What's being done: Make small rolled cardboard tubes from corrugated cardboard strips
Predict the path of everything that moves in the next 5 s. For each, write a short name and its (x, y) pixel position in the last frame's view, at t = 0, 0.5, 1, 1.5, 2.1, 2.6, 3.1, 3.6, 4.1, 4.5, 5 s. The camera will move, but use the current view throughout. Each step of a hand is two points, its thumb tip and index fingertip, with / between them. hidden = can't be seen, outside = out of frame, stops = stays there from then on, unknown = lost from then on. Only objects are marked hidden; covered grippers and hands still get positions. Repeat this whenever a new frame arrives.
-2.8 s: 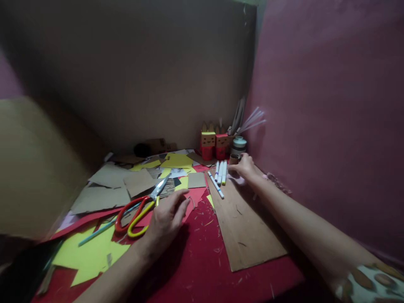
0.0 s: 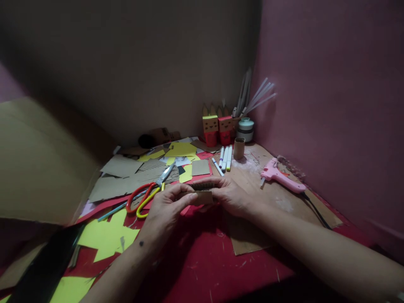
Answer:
short corrugated cardboard piece: (203, 193) (201, 197) (200, 196) (204, 197) (203, 192) (207, 187) (200, 192) (199, 191) (205, 201) (207, 198) (210, 198)
left hand: (198, 194)/(196, 197) (198, 197)/(187, 184) (192, 189)/(194, 187) (206, 206)/(204, 186) (194, 194)/(195, 175) (206, 207)/(209, 196) (197, 194)/(198, 201) (191, 187)/(195, 194) (204, 213)/(203, 187) (203, 208)/(200, 179) (148, 177)/(149, 166)
right hand: (203, 197)/(192, 185) (207, 196)/(193, 192) (207, 195)/(193, 191) (210, 184)/(203, 169) (208, 197)/(201, 170) (214, 194)/(203, 165) (212, 201)/(194, 178) (214, 200)/(193, 184) (207, 183)/(200, 185) (209, 176)/(207, 184) (212, 174)/(217, 186)

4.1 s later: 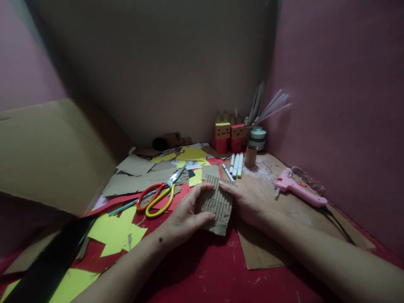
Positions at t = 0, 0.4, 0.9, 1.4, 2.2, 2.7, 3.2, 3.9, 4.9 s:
short corrugated cardboard piece: (215, 205) (219, 202) (221, 203) (221, 210) (176, 203) stops
long corrugated cardboard strip: (134, 183) (134, 183) (134, 183) (152, 178) (197, 166) (207, 187) (205, 200) (200, 186) (199, 184)
left hand: (215, 216)/(214, 190) (214, 211)/(212, 181) (160, 176)/(162, 166) unknown
right hand: (219, 185)/(212, 187) (222, 179)/(219, 187) (224, 177)/(228, 190) (221, 182)/(224, 198) (211, 186)/(204, 182) (212, 213)/(203, 204) (214, 221)/(202, 215) (215, 218)/(199, 210) (213, 223)/(203, 214)

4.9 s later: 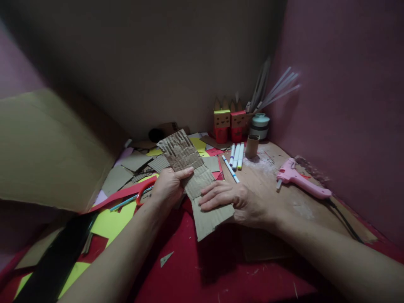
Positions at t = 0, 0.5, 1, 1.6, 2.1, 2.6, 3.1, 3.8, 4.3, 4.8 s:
long corrugated cardboard strip: (196, 183) (195, 172) (213, 168) (211, 160) (204, 149) (204, 146) (221, 163) (205, 167) (196, 181) (195, 191)
left hand: (200, 171)/(195, 169) (200, 170)/(198, 169) (211, 181)/(213, 173) (197, 191)/(213, 182) (206, 191)/(217, 183) (206, 183)/(214, 179) (214, 189)/(224, 188) (209, 186)/(213, 190) (203, 190)/(204, 189) unknown
right hand: (212, 222)/(201, 214) (208, 190)/(203, 186) (213, 184)/(208, 175) (219, 184)/(217, 170) (217, 188)/(212, 182) (215, 187)/(208, 181) (226, 168)/(220, 157) (214, 195)/(200, 184) (216, 199)/(198, 190) (219, 194)/(202, 186)

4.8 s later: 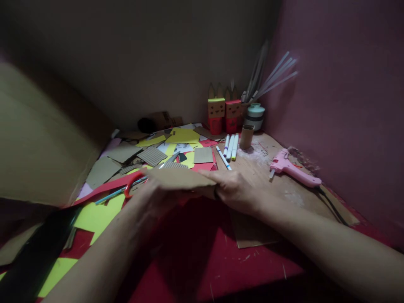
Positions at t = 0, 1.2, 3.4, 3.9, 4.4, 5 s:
long corrugated cardboard strip: (186, 181) (205, 157) (193, 156) (196, 158) (196, 159) (194, 155)
right hand: (211, 184)/(194, 176) (206, 187)/(198, 186) (209, 170)/(208, 169) (200, 189)/(201, 189) (197, 199)/(194, 196) (205, 184)/(199, 179)

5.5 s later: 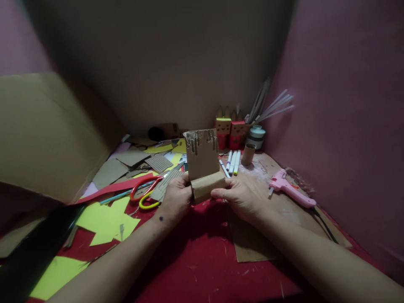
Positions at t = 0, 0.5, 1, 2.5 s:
left hand: (213, 188)/(213, 179) (210, 189)/(213, 180) (212, 192)/(211, 186) (204, 193)/(206, 192)
right hand: (211, 195)/(211, 194) (224, 183)/(221, 175) (217, 190)/(211, 191) (216, 195)/(214, 196)

